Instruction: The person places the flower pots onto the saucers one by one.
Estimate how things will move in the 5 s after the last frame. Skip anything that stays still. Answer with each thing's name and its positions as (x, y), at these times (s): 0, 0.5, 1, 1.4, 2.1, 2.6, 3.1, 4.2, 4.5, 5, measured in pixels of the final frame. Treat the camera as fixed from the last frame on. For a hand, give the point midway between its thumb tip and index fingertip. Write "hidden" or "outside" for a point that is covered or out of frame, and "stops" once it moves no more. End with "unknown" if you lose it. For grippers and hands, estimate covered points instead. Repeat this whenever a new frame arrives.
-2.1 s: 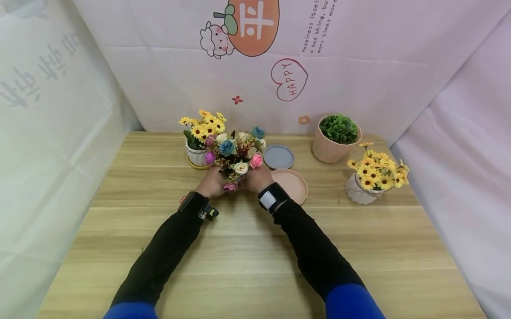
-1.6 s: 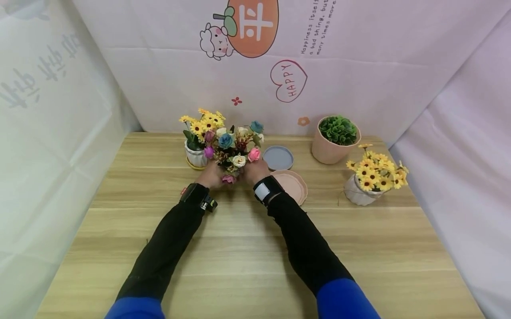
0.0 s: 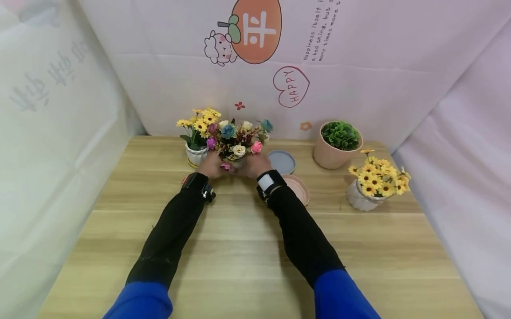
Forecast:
pink saucer: (290, 192) (290, 192) (290, 192) (290, 192) (288, 194) (288, 195) (283, 200) (265, 222) stops
left hand: (234, 165) (227, 172) (244, 197) (271, 193) (289, 194) (288, 194) (282, 200) (264, 222) stops
right hand: (243, 165) (260, 162) (310, 157) (337, 149) (331, 147) (329, 147) (329, 147) (329, 149) (329, 151) (327, 155)

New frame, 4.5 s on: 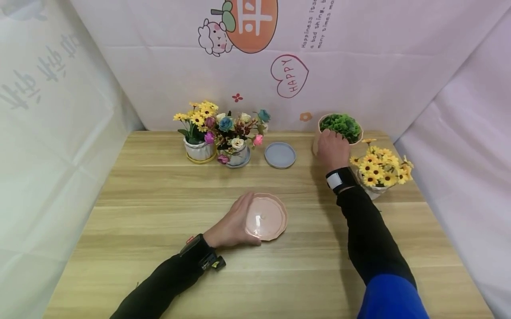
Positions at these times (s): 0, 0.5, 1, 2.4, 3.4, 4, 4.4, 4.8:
pink pot with green plant: (338, 137) (335, 144) (333, 150) (322, 168) (315, 178) (310, 183) stops
right hand: (329, 142) (328, 147) (326, 155) (316, 179) (309, 191) (306, 198) (303, 202) (302, 200)

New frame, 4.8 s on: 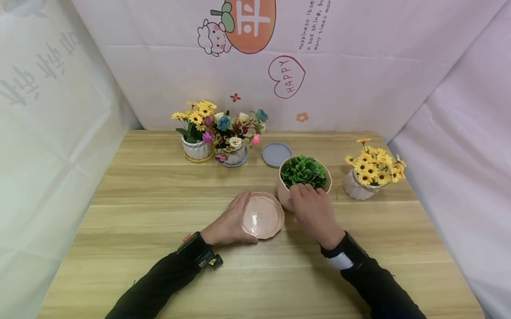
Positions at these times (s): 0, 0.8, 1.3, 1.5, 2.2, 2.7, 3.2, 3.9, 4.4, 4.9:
pink saucer: (262, 215) (262, 218) hidden hidden hidden (263, 220) (264, 221) (253, 217) (240, 213) (222, 208)
pink pot with green plant: (303, 183) (274, 192) (269, 201) (267, 202) (267, 203) (269, 202) (268, 200) (255, 196) (240, 193) (219, 190)
left hand: (260, 215) (261, 213) (261, 212) (261, 211) (258, 205) (260, 205) (259, 204) (246, 199) (230, 196) (214, 194)
right hand: (299, 198) (277, 218) (272, 225) (268, 227) (285, 204) (282, 205) (280, 203) (269, 198) (254, 194) (236, 190)

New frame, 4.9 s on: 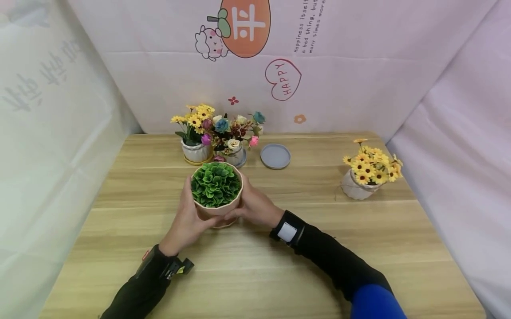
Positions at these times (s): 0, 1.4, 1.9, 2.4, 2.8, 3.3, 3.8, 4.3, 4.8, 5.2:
pink saucer: (220, 208) (190, 190) (189, 183) stops
pink pot with green plant: (217, 191) (184, 173) (183, 166) stops
left hand: (212, 195) (179, 177) (180, 169) (177, 169) (177, 189) (207, 202) (248, 193) (270, 164) (276, 154) (279, 156)
right hand: (234, 191) (202, 176) (204, 171) (205, 168) (219, 178) (273, 190) (344, 200) (372, 173) stops

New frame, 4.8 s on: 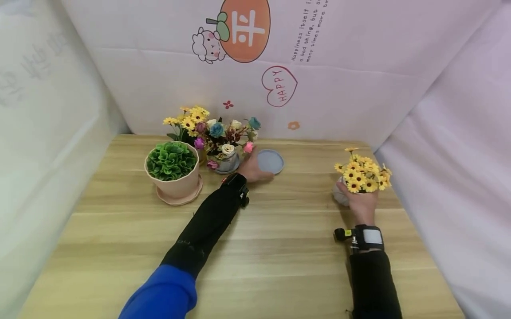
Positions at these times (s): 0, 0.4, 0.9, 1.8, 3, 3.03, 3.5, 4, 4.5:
blue-gray saucer: (269, 162) (269, 163) (268, 172) (258, 195) (251, 223) stops
white pot of yellow daisies: (359, 179) (359, 179) (360, 179) (360, 179) (357, 181) (357, 181) (351, 181) (339, 182) (329, 183)
left hand: (270, 159) (273, 161) (272, 170) (261, 194) (255, 221) stops
right hand: (359, 176) (359, 178) (360, 178) (359, 178) (357, 179) (356, 179) (350, 180) (335, 181) (323, 182)

